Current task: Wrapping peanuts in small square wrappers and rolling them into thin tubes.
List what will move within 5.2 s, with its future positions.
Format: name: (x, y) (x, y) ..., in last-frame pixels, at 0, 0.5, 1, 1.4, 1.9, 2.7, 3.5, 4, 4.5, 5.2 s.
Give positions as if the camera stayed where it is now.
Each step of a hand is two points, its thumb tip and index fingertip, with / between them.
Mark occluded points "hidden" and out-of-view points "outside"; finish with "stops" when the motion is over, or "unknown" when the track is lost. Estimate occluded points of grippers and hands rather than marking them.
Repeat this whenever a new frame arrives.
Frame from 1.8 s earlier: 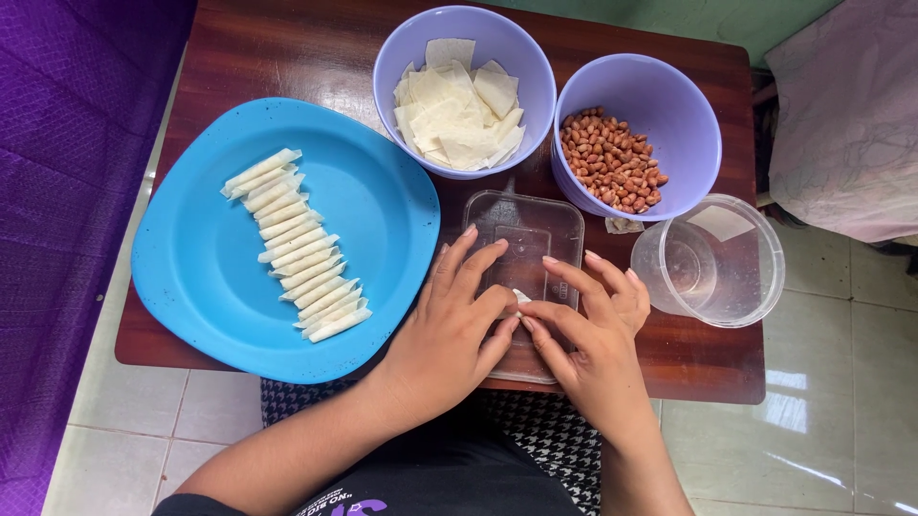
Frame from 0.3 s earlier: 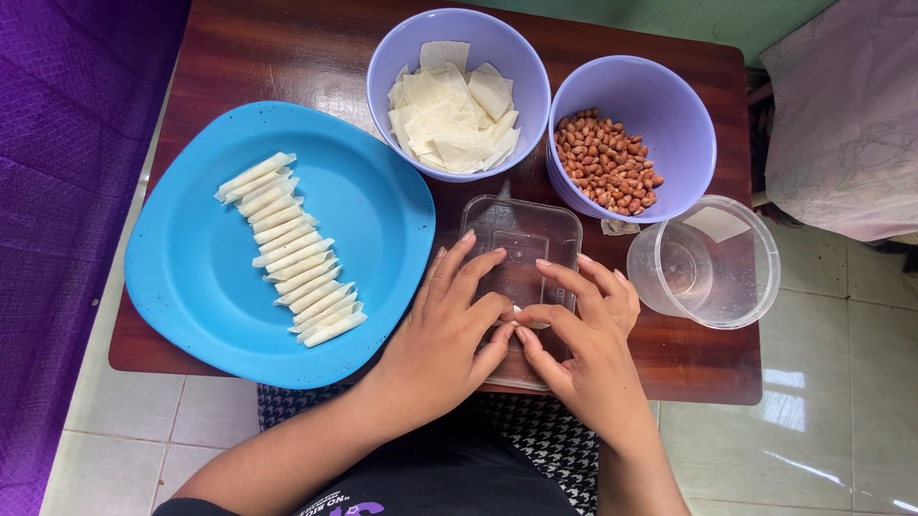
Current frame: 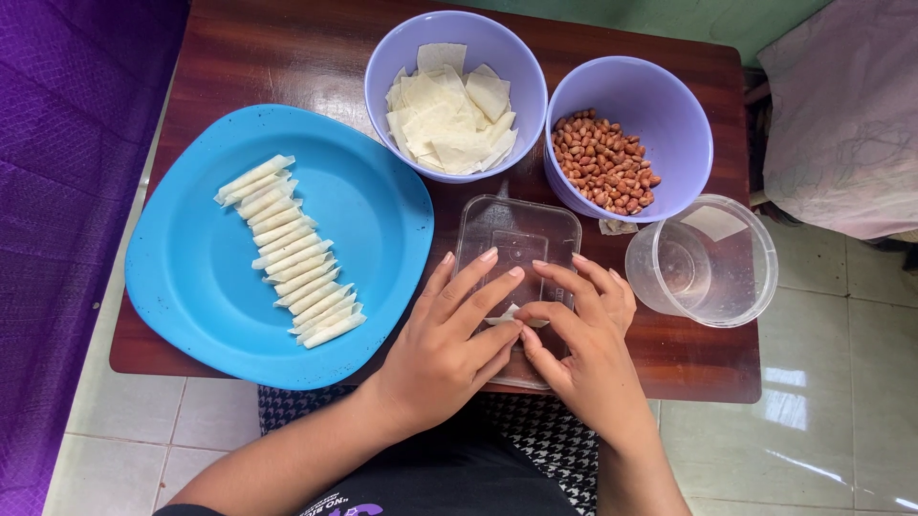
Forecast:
white wrapper rolled into a tube: (512, 315) (531, 320) (527, 324) (524, 320) (520, 329) (523, 316) (515, 319) (504, 324) (506, 325) (505, 338)
left hand: (517, 336)/(519, 324) (516, 335)/(520, 323) (515, 334)/(518, 328) (518, 333)/(517, 328) (517, 331)/(516, 324) (504, 321)/(504, 312) (516, 325)/(509, 313) (520, 334)/(505, 325) (520, 335)/(509, 327) (517, 348)/(513, 334)
right hand: (524, 331)/(520, 324) (644, 349)/(636, 319) (660, 291)/(677, 266) (555, 330)/(526, 310) (534, 329)/(516, 318) (518, 324)/(521, 310) (522, 326)/(517, 319) (526, 328)/(524, 323) (529, 328)/(525, 325) (531, 342)/(525, 338)

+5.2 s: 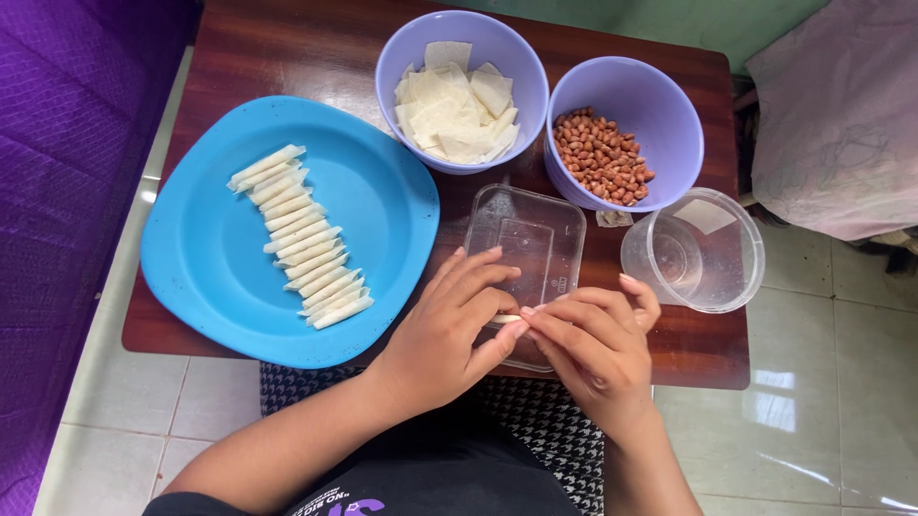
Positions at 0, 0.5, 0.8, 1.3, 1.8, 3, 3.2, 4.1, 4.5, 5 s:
white wrapper rolled into a tube: (509, 318) (412, 362) (348, 356) (300, 297) (245, 168) (266, 157) stops
small white square wrapper: hidden hidden hidden hidden hidden hidden hidden (478, 110) (504, 176) (536, 292)
left hand: (520, 328)/(516, 316) (405, 375)/(411, 358) (344, 365)/(338, 356) (302, 304)/(299, 298) (235, 175)/(240, 173) (266, 175)/(250, 169) (259, 160)/(240, 140) (456, 99)/(448, 109) (492, 184)/(519, 126) (500, 313)/(546, 298)
right hand: (533, 322)/(528, 319) (425, 365)/(416, 356) (361, 365)/(346, 350) (306, 307)/(298, 298) (258, 170)/(249, 165) (281, 163)/(274, 152) (373, 141)/(363, 127) (484, 120)/(488, 118) (518, 217)/(507, 145) (561, 306)/(547, 291)

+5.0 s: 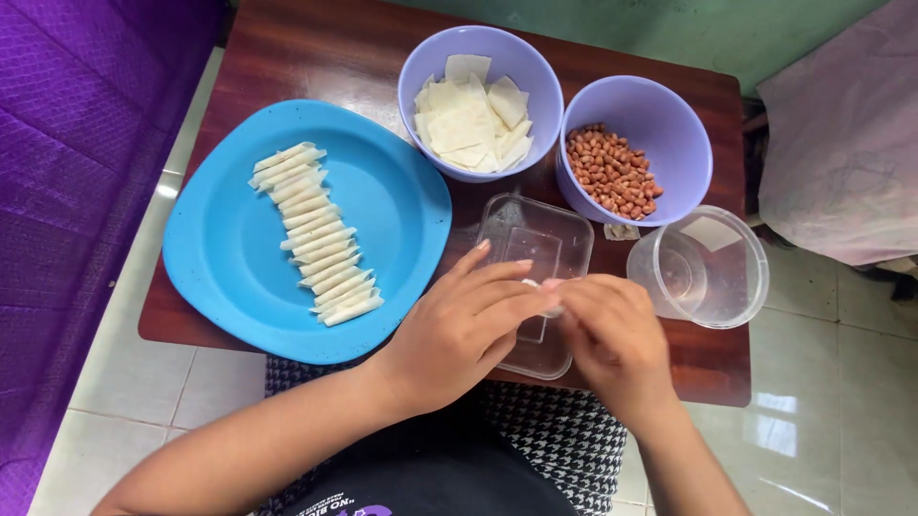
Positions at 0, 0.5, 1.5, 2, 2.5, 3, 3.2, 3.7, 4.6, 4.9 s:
small white square wrapper: (542, 295) (526, 307) (533, 303) (533, 303) (533, 303) (533, 303) (520, 309) stops
left hand: (506, 314)/(552, 300) (509, 323)/(515, 310) (612, 166)/(610, 162) (593, 160)/(594, 169) (606, 153)/(602, 167) (532, 320)/(531, 338) (508, 355)/(517, 341) (512, 323)/(516, 316) (509, 332)/(517, 308) (509, 322)/(515, 313)
right hand: (566, 310)/(553, 295) (541, 339)/(531, 322) (622, 188)/(621, 183) (620, 186)/(605, 189) (633, 177)/(621, 179) (563, 324)/(565, 310) (541, 328)/(536, 314) (529, 328)/(521, 314) (521, 334)/(521, 316) (519, 336)/(518, 314)

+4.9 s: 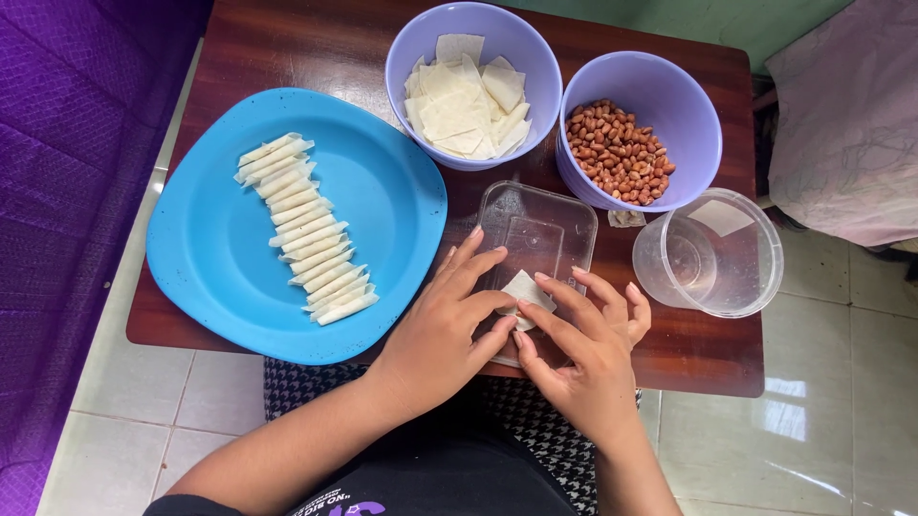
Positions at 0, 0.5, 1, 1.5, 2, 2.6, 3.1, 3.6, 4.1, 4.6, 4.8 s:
left hand: (509, 317)/(514, 307) (511, 323)/(517, 306) (507, 321)/(511, 320) (510, 329)/(512, 330) (512, 323)/(513, 321) (507, 321)/(518, 312) (512, 326)/(518, 321) (511, 320)/(509, 321) (515, 324)/(511, 316) stops

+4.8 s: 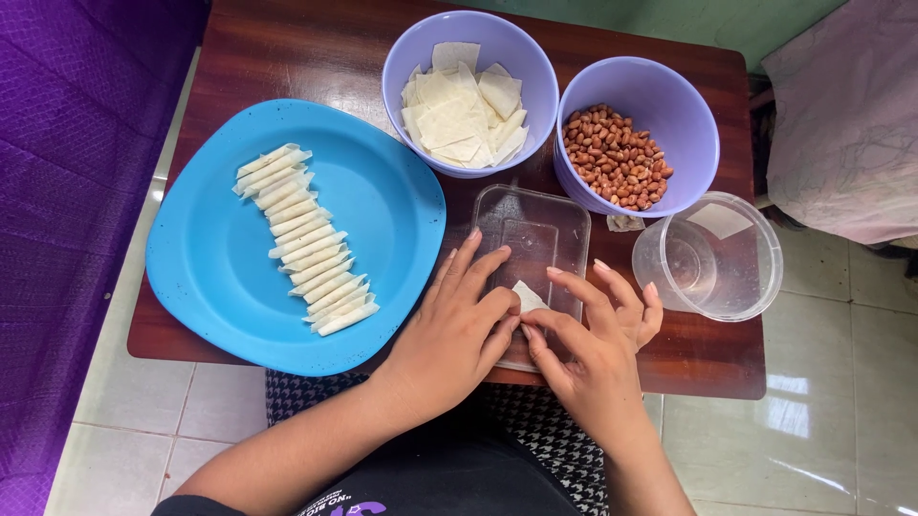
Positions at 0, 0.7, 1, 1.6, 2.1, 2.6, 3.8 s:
right hand: (530, 331)/(527, 326) (526, 320)/(524, 314) (527, 333)/(523, 324) (527, 327)/(523, 318) (526, 327)/(523, 316) (702, 305)/(682, 272) (549, 331)/(527, 310)

